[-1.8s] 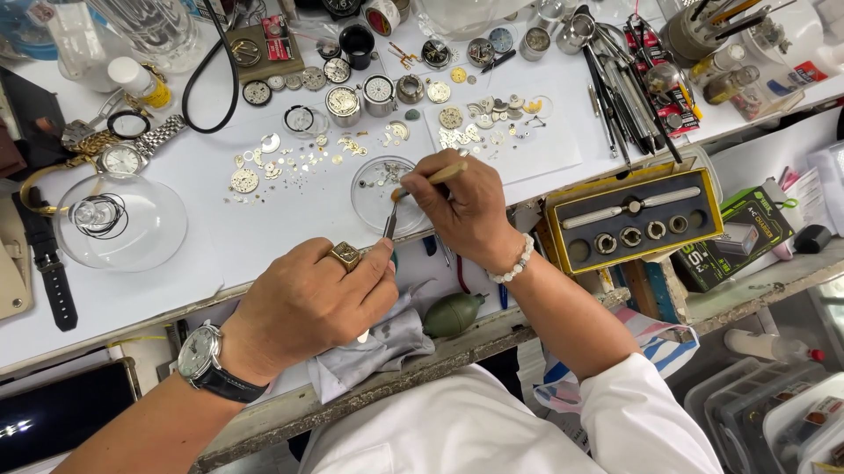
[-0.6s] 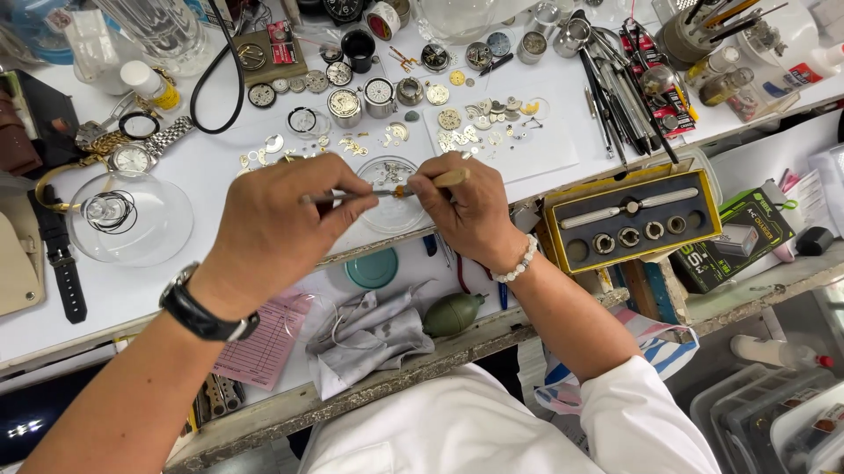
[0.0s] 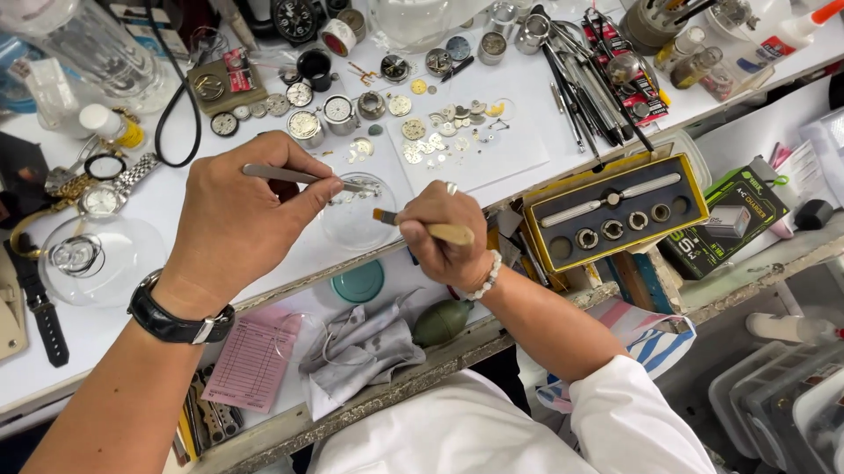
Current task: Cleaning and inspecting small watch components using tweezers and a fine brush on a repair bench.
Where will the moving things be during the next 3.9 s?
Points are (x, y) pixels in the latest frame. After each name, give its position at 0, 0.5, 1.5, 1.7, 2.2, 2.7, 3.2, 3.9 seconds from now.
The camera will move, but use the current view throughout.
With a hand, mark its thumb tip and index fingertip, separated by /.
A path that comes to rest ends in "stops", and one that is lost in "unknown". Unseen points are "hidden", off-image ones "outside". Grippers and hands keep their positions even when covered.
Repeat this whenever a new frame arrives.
metal tweezers: (303, 178) (462, 90) (273, 246) (271, 246) (273, 242) (289, 259) (301, 269) (314, 273)
wooden-handled fine brush: (423, 225) (431, 228) (413, 166) (422, 162) (417, 168) (418, 176) (398, 190) (398, 188)
left hand: (337, 186)/(321, 185) (488, 104)/(473, 99) (295, 243)/(274, 234) (294, 238)/(275, 237) (294, 234)/(278, 232) (308, 254)/(298, 246) (309, 268)/(314, 267) (311, 271)/(323, 275)
right hand: (408, 226)/(405, 222) (417, 227)/(412, 220) (416, 161)/(397, 163) (427, 151)/(402, 160) (417, 158)/(398, 166) (413, 167)/(399, 180) (388, 185)/(390, 200) (388, 183)/(387, 195)

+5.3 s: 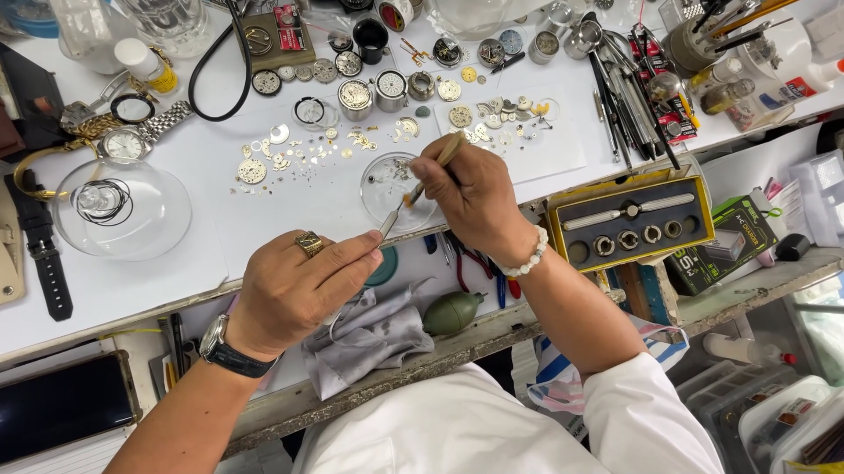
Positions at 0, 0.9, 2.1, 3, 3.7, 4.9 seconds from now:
metal tweezers: (372, 250) (327, 193) (380, 248) (388, 244) (444, 194) (523, 169)
wooden-handled fine brush: (433, 170) (458, 174) (457, 171) (440, 169) (482, 224) (481, 232)
left hand: (363, 250)/(369, 261) (348, 193)/(335, 188) (378, 249)/(383, 255) (380, 250)/(376, 258) (452, 195)/(461, 189) (509, 152)/(536, 169)
right hand: (418, 160)/(418, 173) (451, 167)/(441, 175) (446, 162)/(442, 170) (420, 160)/(424, 168) (475, 233)/(459, 210) (473, 236)/(457, 215)

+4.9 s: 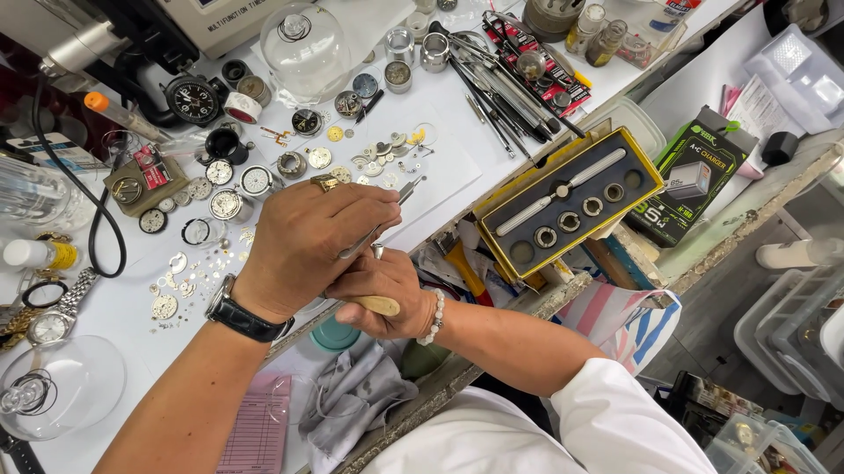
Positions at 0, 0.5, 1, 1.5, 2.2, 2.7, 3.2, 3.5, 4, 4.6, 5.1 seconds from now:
metal tweezers: (374, 226) (378, 225) (326, 245) (290, 281) (191, 336) (241, 335) (270, 332) (270, 332) (263, 353) stops
wooden-handled fine brush: (359, 300) (356, 299) (348, 305) (346, 305) (358, 229) (335, 231) (345, 234) (347, 234) (297, 236) (288, 250) (293, 244)
left hand: (354, 216)/(386, 221) (355, 215)/(390, 220) (332, 235)/(343, 237) (300, 274)/(307, 274) (212, 324)/(195, 317) (256, 319)/(245, 320) (268, 327)/(276, 325) (265, 335)/(277, 328) (260, 363)/(270, 367) (250, 370)/(274, 360) (256, 367)/(278, 361)
right hand: (342, 313)/(334, 290) (342, 311)/(334, 289) (338, 322)/(331, 298) (339, 324)/(329, 298) (361, 225)/(350, 223) (323, 227)/(315, 225) (338, 229)/(326, 227) (340, 230)/(329, 229) (274, 242)/(288, 240) (262, 257)/(280, 260) (269, 248)/(287, 250)

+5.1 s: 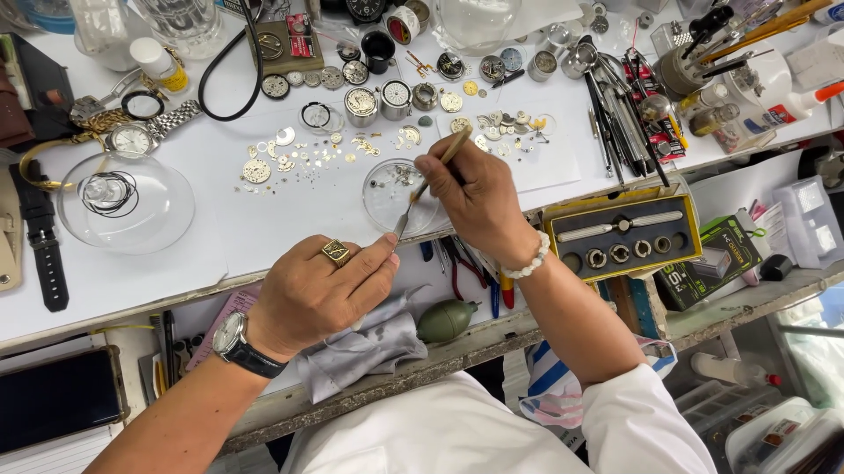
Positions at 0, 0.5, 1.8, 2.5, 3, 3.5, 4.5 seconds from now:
metal tweezers: (392, 250) (334, 200) (433, 128) (427, 124) (342, 165) (324, 220) (356, 242)
wooden-handled fine brush: (440, 163) (468, 162) (469, 235) (472, 233) (490, 216) (463, 163) (438, 171)
left hand: (380, 256)/(393, 260) (356, 198)/(342, 182) (458, 132)/(444, 122) (448, 130)/(436, 119) (380, 166)/(359, 146) (344, 213)/(329, 208) (352, 243)/(363, 241)
right hand: (423, 156)/(427, 167) (462, 154)/(450, 165) (456, 239)/(449, 224) (463, 237)/(452, 223) (487, 222)/(477, 209) (458, 157)/(442, 154) (427, 163)/(417, 164)

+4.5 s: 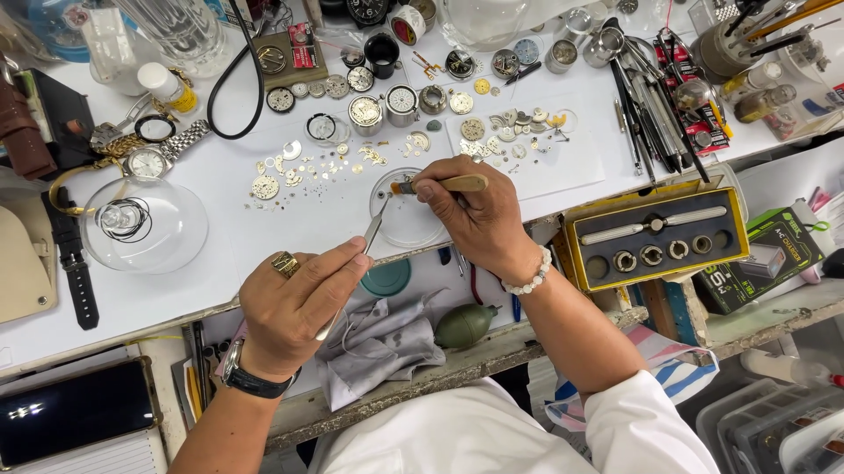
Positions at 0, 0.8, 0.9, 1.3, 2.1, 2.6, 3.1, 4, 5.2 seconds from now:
metal tweezers: (356, 263) (346, 264) (320, 254) (353, 264) (316, 241) (336, 209) (334, 204) (380, 272) (391, 270)
wooden-handled fine brush: (439, 186) (443, 180) (457, 174) (439, 181) (438, 181) (478, 197) (468, 206) (473, 190) (459, 182)
left hand: (352, 265)/(363, 261) (352, 255)/(359, 257) (343, 242)/(338, 242) (357, 250)/(363, 255) (338, 227)/(326, 232) (355, 206)/(340, 209) (356, 200)/(338, 201) (383, 265)/(395, 266) (387, 270)/(390, 280)
right hand: (427, 178)/(417, 180) (430, 175)/(423, 176) (444, 170)/(434, 171) (426, 175)/(420, 177) (424, 173)/(420, 180) (465, 192)/(458, 197) (445, 206)/(449, 215) (457, 185)/(451, 191) (441, 174)/(442, 181)

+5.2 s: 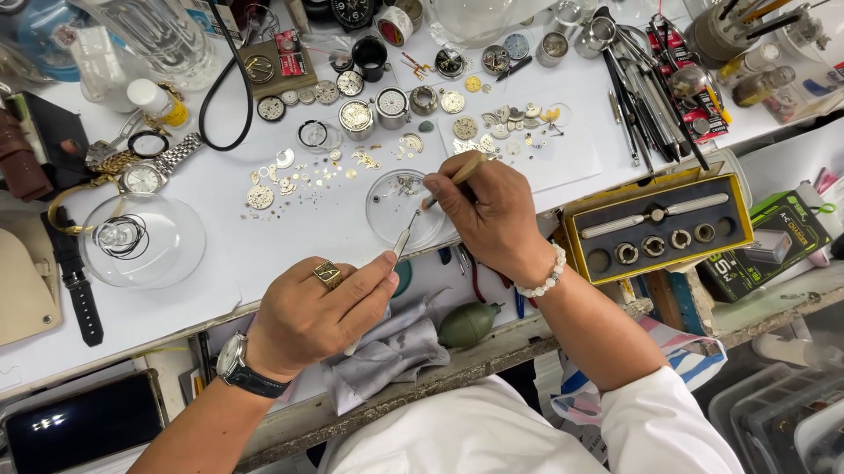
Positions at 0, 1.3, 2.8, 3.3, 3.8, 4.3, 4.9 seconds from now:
metal tweezers: (386, 274) (393, 272) (382, 158) (414, 142) (308, 255) (327, 251) (328, 249)
wooden-handled fine brush: (451, 182) (441, 184) (464, 268) (482, 254) (450, 192) (454, 178) (462, 177)
left hand: (382, 274)/(386, 284) (382, 276)/(391, 285) (412, 156)/(390, 152) (442, 147)/(426, 136) (332, 250)/(312, 238) (346, 243)/(331, 235) (347, 243)/(338, 239)
right hand: (432, 175)/(435, 182) (420, 183)/(424, 192) (445, 275)/(445, 255) (469, 259)/(460, 244) (434, 199)/(442, 200) (442, 174)/(438, 177) (453, 170)/(443, 177)

